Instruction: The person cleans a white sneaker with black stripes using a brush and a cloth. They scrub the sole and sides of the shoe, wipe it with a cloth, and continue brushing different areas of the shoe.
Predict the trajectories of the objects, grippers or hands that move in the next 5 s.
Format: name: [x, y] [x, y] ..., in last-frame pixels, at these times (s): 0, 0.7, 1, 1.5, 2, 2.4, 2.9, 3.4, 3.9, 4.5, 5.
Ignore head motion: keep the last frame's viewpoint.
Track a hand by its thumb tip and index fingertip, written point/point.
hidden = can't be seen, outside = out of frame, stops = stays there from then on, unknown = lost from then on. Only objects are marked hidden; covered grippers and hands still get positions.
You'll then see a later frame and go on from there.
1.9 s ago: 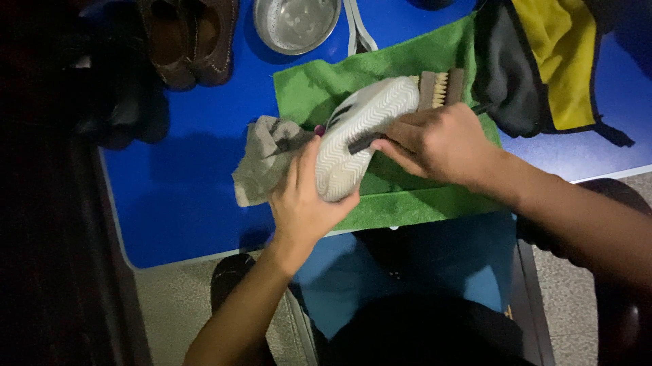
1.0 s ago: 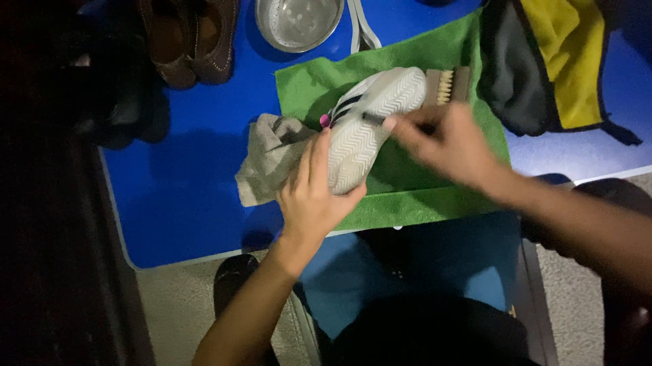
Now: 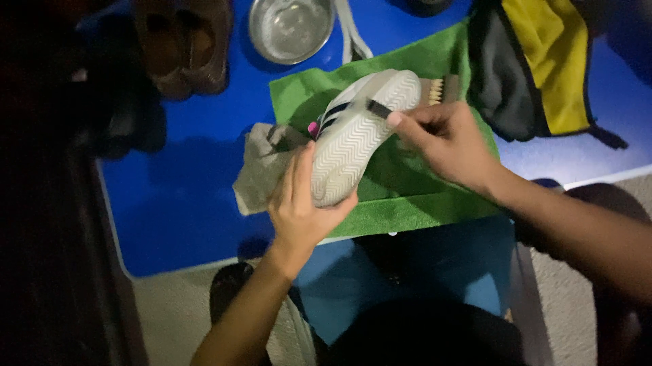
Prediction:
white sneaker with black stripes: [359, 132] [365, 130] [394, 137] [361, 193] [360, 199] [363, 216] [373, 202] [358, 172] [354, 169] [347, 169] [342, 159]
slim black cleaning brush: [397, 117] [444, 95] [458, 106] [389, 180] [401, 157] [405, 168] [403, 175] [388, 137] [378, 117] [370, 133] [367, 153]
left hand: [351, 182]/[312, 144] [369, 192]/[319, 156] [402, 231]/[362, 186] [329, 182]/[347, 153] [311, 188]/[343, 155] [385, 268]/[362, 170] [386, 254]/[353, 174] [374, 220]/[342, 147] [371, 207]/[333, 138] [370, 204]/[328, 139] [366, 196]/[318, 135]
right hand: [402, 108]/[415, 138] [395, 138]/[436, 119] [392, 139]/[452, 110] [357, 232]/[379, 169] [406, 169]/[424, 170] [394, 161]/[430, 146] [376, 151]/[425, 149] [366, 110]/[405, 117] [364, 77]/[405, 99] [361, 90]/[393, 109] [356, 101]/[398, 116]

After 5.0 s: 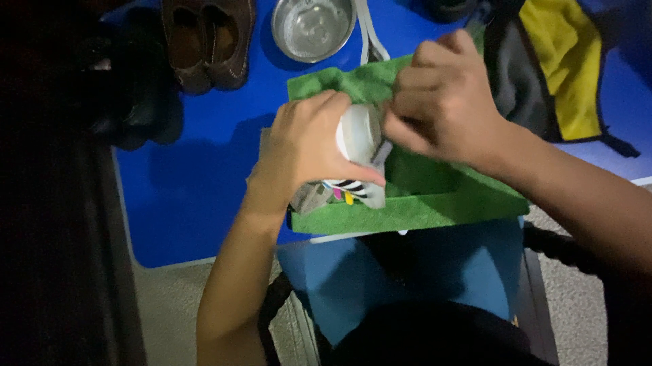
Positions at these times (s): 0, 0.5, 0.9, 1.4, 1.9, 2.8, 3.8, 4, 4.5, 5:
white sneaker with black stripes: [360, 153] [361, 156] [361, 159] [356, 155] [360, 155] [376, 169] [375, 169] [374, 170] [380, 179] [410, 201]
slim black cleaning brush: [387, 145] [385, 139] [377, 153] [379, 154] [375, 93] [405, 121] [402, 132] [399, 147] [401, 163] [406, 160]
left hand: [381, 189]/[337, 127] [383, 188]/[337, 126] [383, 186]/[348, 119] [377, 182]/[333, 120] [378, 184]/[335, 120] [387, 215]/[359, 142] [389, 210]/[358, 138] [390, 209]/[358, 137] [394, 218]/[371, 149] [364, 182]/[390, 158]
right hand: [380, 94]/[420, 111] [374, 99]/[423, 109] [356, 108]/[411, 117] [363, 111]/[408, 122] [374, 59]/[412, 83] [388, 94]/[420, 105] [382, 109]/[427, 113] [381, 105]/[427, 118] [390, 117]/[437, 126] [400, 127]/[435, 145]

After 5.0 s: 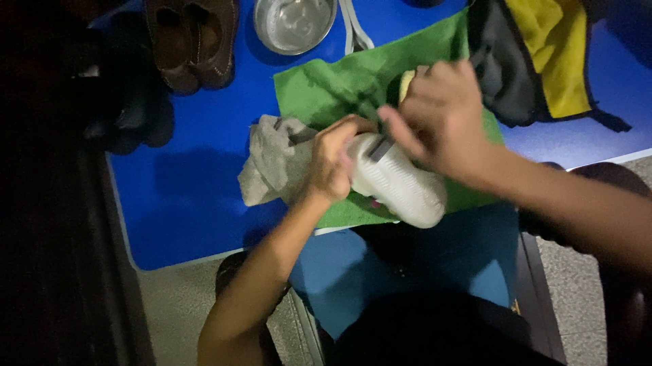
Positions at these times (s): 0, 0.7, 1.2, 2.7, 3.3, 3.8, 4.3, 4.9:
white sneaker with black stripes: [395, 181] [397, 179] [397, 178] [342, 143] [336, 132] [340, 136] [338, 139] [333, 162]
slim black cleaning brush: [390, 140] [384, 137] [378, 135] [427, 35] hidden hidden outside [333, 15]
left hand: [345, 163]/[376, 140] [342, 139]/[360, 131] [350, 135]/[363, 143] [271, 125]/[279, 125] [247, 117]/[270, 121] [252, 117]/[276, 120] [261, 119]/[285, 119] [270, 140]/[298, 130]
right hand: [382, 107]/[419, 124] [376, 116]/[413, 133] [371, 113]/[404, 130] [432, 53]/[438, 66] [356, 1]/[358, 2] unknown

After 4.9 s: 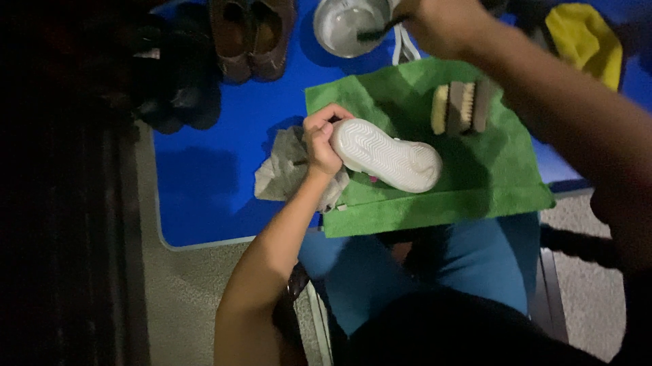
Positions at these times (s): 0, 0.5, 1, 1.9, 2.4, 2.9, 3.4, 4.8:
white sneaker with black stripes: [385, 156] [393, 164] [395, 164] [423, 197] [421, 193] stops
slim black cleaning brush: [392, 24] [427, 142] [414, 146] [415, 170] [420, 153] [425, 143] [421, 153] [416, 152]
left hand: [332, 128]/[352, 125] [339, 128]/[365, 131] [345, 133]/[372, 137] [386, 129]/[408, 160] [385, 125]/[408, 156] [381, 126]/[404, 155] [379, 125]/[401, 156] [372, 129]/[399, 158]
right hand: [412, 27]/[404, 24] [425, 141]/[442, 127] [409, 145]/[425, 141] [415, 162]/[430, 157] [416, 146]/[437, 141] [417, 153]/[433, 149] [420, 162]/[434, 157] [420, 163]/[434, 158]

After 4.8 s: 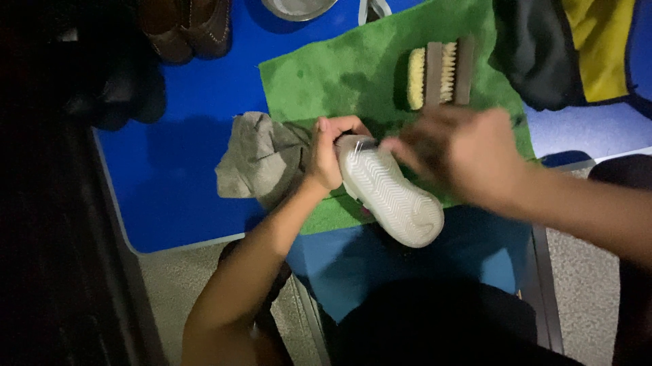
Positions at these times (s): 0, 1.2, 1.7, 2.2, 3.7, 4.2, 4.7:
slim black cleaning brush: [382, 145] [387, 126] [381, 137] [389, 139] [420, 133] [407, 128] [425, 144]
left hand: [327, 122]/[368, 148] [331, 116]/[370, 137] [328, 113]/[367, 137] [326, 115]/[366, 139] [328, 146]/[370, 143] [325, 143]/[367, 143] [325, 141]/[370, 142]
right hand: [387, 160]/[405, 151] [387, 141]/[409, 130] [385, 142]/[404, 135] [392, 141]/[414, 139] [408, 138]/[432, 134] [405, 134]/[429, 123] [418, 148]/[432, 136]

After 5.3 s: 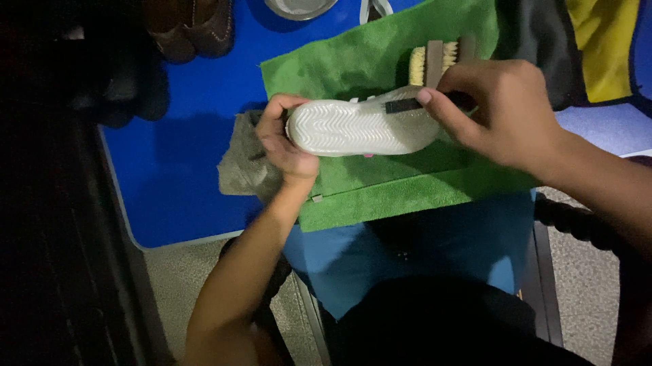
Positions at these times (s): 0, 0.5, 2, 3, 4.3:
white sneaker with black stripes: [365, 125] [388, 131] [393, 100] [396, 104] [401, 99]
slim black cleaning brush: [428, 101] [431, 92] [423, 101] [431, 86] [444, 58]
left hand: [285, 134]/[309, 109] [367, 171]/[339, 97] [382, 149]/[364, 124] [383, 151]/[368, 128] [385, 150]/[386, 113]
right hand: [421, 100]/[436, 106] [425, 87]/[445, 102] [403, 94]/[426, 103] [416, 69]/[441, 88] [439, 42]/[458, 57]

